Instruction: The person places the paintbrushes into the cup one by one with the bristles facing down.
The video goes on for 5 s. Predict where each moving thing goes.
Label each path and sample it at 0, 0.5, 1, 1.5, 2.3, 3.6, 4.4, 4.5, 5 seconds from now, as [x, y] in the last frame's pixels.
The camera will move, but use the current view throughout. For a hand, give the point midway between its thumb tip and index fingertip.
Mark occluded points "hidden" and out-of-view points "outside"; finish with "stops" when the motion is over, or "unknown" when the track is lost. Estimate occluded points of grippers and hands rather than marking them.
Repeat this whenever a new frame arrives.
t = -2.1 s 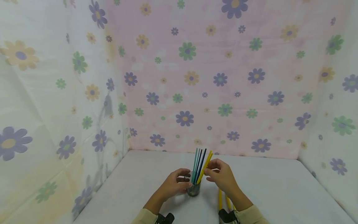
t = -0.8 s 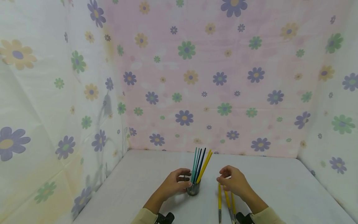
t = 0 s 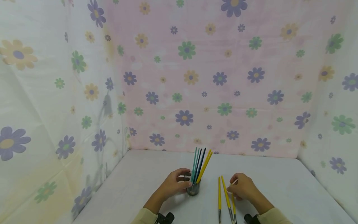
thin yellow paintbrush: [234, 203] [234, 203] [239, 203] [240, 203] [241, 198] [231, 171] [227, 160] [225, 159] [213, 162]
right hand: [226, 187] [228, 192] [232, 191] [231, 192] [232, 187] [226, 158] [225, 150] [224, 150] [214, 153]

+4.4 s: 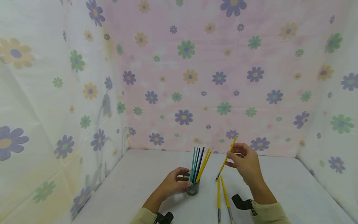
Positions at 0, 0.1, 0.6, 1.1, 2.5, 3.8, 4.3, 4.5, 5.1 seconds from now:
thin yellow paintbrush: [226, 159] [224, 158] [212, 162] [206, 165] [203, 171] stops
right hand: [224, 149] [223, 149] [213, 153] [206, 158] [199, 168] [212, 178] [221, 184] [221, 187] [222, 193]

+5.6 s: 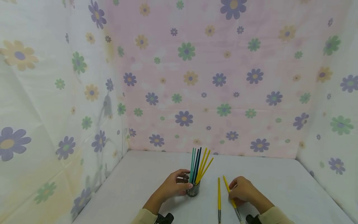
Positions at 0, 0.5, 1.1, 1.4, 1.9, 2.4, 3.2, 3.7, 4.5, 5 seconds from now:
yellow paintbrush with pale bristles: [233, 201] [235, 199] [230, 181] [229, 173] [227, 164] [223, 161] [209, 165] [205, 169] [203, 172] [202, 170]
right hand: [226, 194] [226, 189] [224, 171] [225, 162] [224, 156] [220, 155] [208, 160] [203, 164] [200, 170] [202, 170]

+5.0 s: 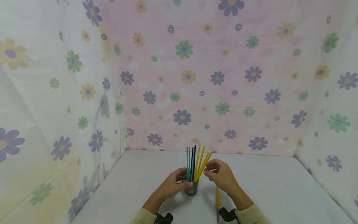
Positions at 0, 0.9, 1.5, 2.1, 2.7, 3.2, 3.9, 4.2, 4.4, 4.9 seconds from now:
yellow paintbrush with brown bristles: [218, 201] [218, 201] [217, 201] [223, 201] [229, 198] [230, 193] [225, 175] [221, 169] [219, 166] [209, 160]
right hand: [201, 169] [212, 180] [213, 188] [218, 190] [222, 186] [223, 178] [221, 161] [217, 156] [215, 154] [207, 151]

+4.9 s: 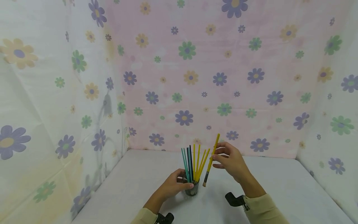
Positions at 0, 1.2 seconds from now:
yellow paintbrush with brown bristles: [211, 161] [204, 159]
right hand: [209, 151] [202, 151]

